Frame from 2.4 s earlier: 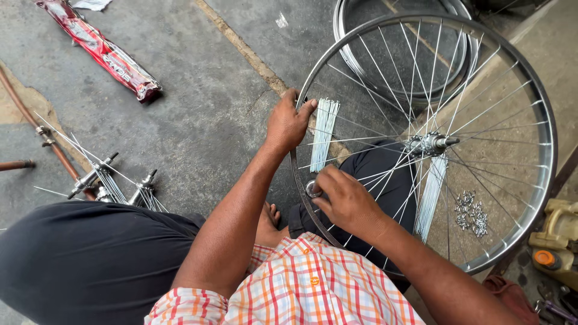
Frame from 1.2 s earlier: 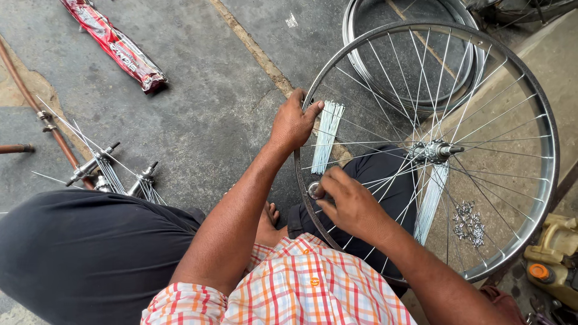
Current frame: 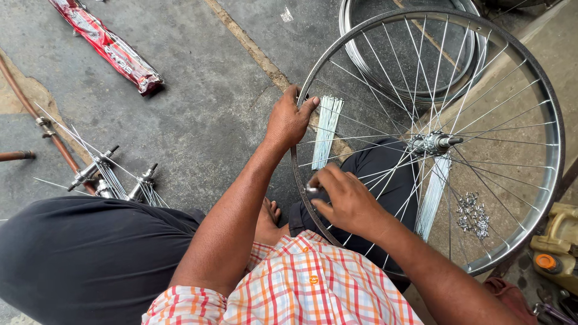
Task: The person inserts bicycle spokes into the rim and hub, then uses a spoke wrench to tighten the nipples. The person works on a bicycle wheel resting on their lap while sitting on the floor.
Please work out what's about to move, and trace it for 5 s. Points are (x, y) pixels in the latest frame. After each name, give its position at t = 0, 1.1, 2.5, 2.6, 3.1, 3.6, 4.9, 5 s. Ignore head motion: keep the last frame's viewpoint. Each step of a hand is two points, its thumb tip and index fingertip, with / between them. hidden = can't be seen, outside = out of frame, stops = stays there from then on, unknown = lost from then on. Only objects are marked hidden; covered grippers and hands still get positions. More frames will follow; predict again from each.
round metal spoke wrench: (312, 188) (316, 188) (320, 172) (318, 176) (304, 183) (299, 185) stops
left hand: (317, 98)/(304, 99) (320, 97)/(304, 97) (311, 102)/(301, 104) (310, 102)/(300, 105) (309, 103)/(299, 104) (307, 103)/(296, 104) stops
right hand: (316, 200)/(318, 184) (318, 195)/(319, 170) (325, 186)/(326, 175) (322, 181)/(320, 169) (308, 182)/(305, 167) (305, 187)/(300, 169) (306, 185)/(302, 166) (308, 184)/(303, 172)

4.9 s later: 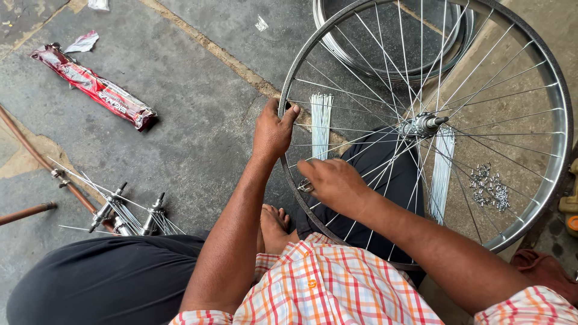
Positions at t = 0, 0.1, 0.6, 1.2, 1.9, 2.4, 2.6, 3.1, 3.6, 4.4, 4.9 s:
spoked bicycle wheel: (420, 126) (418, 126) (416, 125) (420, 126) (425, 125) stops
round metal spoke wrench: (305, 186) (303, 187) (311, 202) (314, 204) (309, 186) (316, 183) stops
left hand: (298, 105)/(288, 110) (296, 106)/(287, 112) (293, 102)/(285, 112) (296, 107)/(286, 113) (302, 104)/(290, 108) (310, 101)/(295, 101) (314, 102)/(300, 106) stops
right hand: (311, 188)/(303, 169) (313, 185)/(306, 175) (317, 208)/(317, 199) (322, 207)/(319, 196) (308, 184)/(308, 176) (323, 196)/(317, 180) (326, 190)/(319, 168) (325, 184)/(319, 171) (321, 193)/(315, 175) stops

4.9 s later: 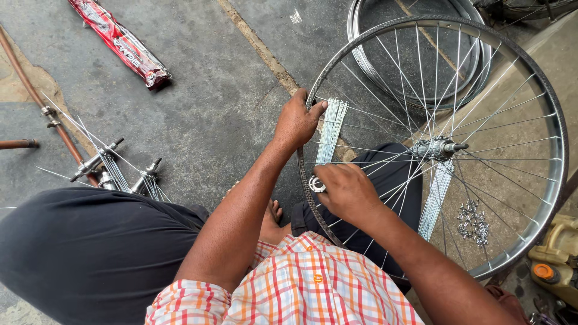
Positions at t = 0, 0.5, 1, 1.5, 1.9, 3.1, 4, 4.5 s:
spoked bicycle wheel: (433, 149) (434, 149) (434, 150) (432, 149) (425, 149) stops
round metal spoke wrench: (317, 183) (317, 183) (315, 184) (317, 196) (317, 185) (304, 190) stops
left hand: (326, 104)/(312, 105) (325, 105)/(310, 104) (324, 104)/(310, 104) (322, 102)/(305, 104) (313, 104)/(301, 107) (310, 107)/(295, 105) stops
right hand: (318, 192)/(316, 174) (318, 190)/(317, 174) (322, 183)/(320, 176) (320, 205)/(321, 195) (321, 191)/(323, 182) (309, 192)/(310, 181) (308, 195)/(306, 182) (309, 199)/(308, 184)

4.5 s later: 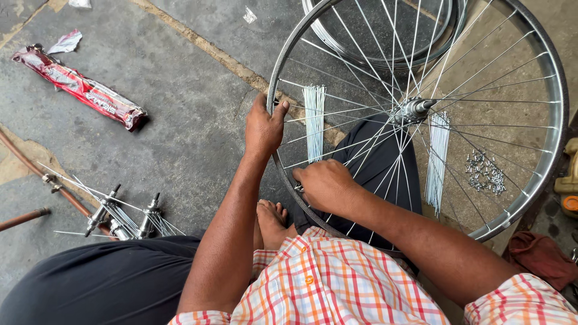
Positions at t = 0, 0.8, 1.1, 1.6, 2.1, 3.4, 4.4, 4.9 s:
round metal spoke wrench: (300, 188) (298, 187) (302, 185) (303, 184) (304, 184) (321, 165) (307, 182) (305, 180)
left hand: (287, 103)/(274, 106) (285, 103)/(272, 106) (285, 104)/(272, 105) (286, 104)/(272, 104) (287, 104)/(274, 107) (290, 102)/(277, 104) (225, 266)/(219, 255) (221, 256)/(220, 248)
right hand: (311, 193)/(306, 178) (308, 190)/(302, 176) (308, 196)/(305, 171) (310, 194)/(307, 170) (312, 196)/(307, 175) (324, 166)/(323, 158) (306, 177)/(306, 169) (306, 178)/(306, 169)

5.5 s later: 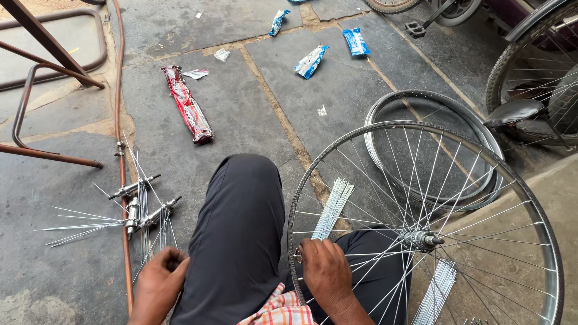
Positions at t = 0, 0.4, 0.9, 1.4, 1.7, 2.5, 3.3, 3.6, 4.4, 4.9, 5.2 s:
spoked bicycle wheel: (420, 240) (418, 239) (416, 239) (416, 239) (416, 239) (414, 239) (424, 245) (432, 248) (436, 249) stops
round metal spoke wrench: (298, 255) (297, 254) (296, 254) (295, 253) (295, 251) (292, 255) (299, 254) (303, 255) (309, 256) stops
left hand: (188, 260)/(186, 259) (176, 295)/(185, 291) (181, 275)/(179, 272) (173, 277)/(174, 273) (159, 275)/(162, 275) (308, 191)/(298, 165) (317, 186)/(313, 175) (323, 188)/(319, 177) (330, 188)/(324, 174) stops
right hand: (299, 250)/(304, 246) (298, 250)/(303, 244) (297, 249)/(301, 245) (297, 250)/(301, 245) (296, 248)/(300, 246) (295, 250)/(296, 245) (303, 254)/(303, 245) (308, 250)/(307, 245) (306, 268)/(315, 249) (313, 269)/(319, 239) (306, 270)/(312, 257)

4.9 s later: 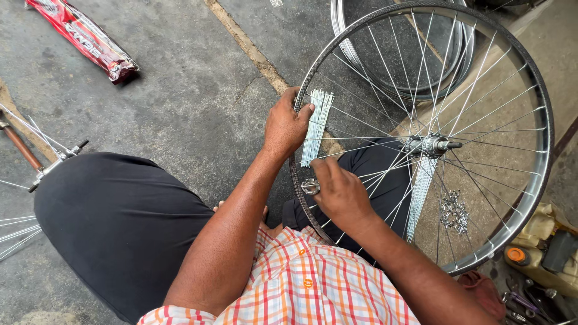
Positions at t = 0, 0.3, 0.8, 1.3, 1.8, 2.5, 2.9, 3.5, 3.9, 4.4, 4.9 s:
round metal spoke wrench: (310, 186) (308, 186) (310, 187) (307, 186) (306, 186) (308, 185) (307, 185) (306, 186) (306, 185) (312, 162) (308, 168)
left hand: (311, 108)/(299, 93) (309, 108)/(298, 94) (311, 107)/(300, 92) (310, 107)/(298, 92) (311, 106)/(297, 90) (309, 107)/(297, 92) (309, 107)/(295, 91) (308, 107)/(297, 93) (308, 108)/(297, 94) (303, 110)/(294, 108) (304, 116)/(293, 111)
right hand: (313, 195)/(314, 165) (309, 199)/(314, 187) (311, 194)/(314, 166) (315, 187)/(312, 170) (311, 196)/(310, 178) (310, 200)/(314, 186) (310, 202)/(311, 178) (308, 200)/(313, 179) (308, 193)/(309, 176) (317, 162)/(318, 155) (308, 173)/(309, 163)

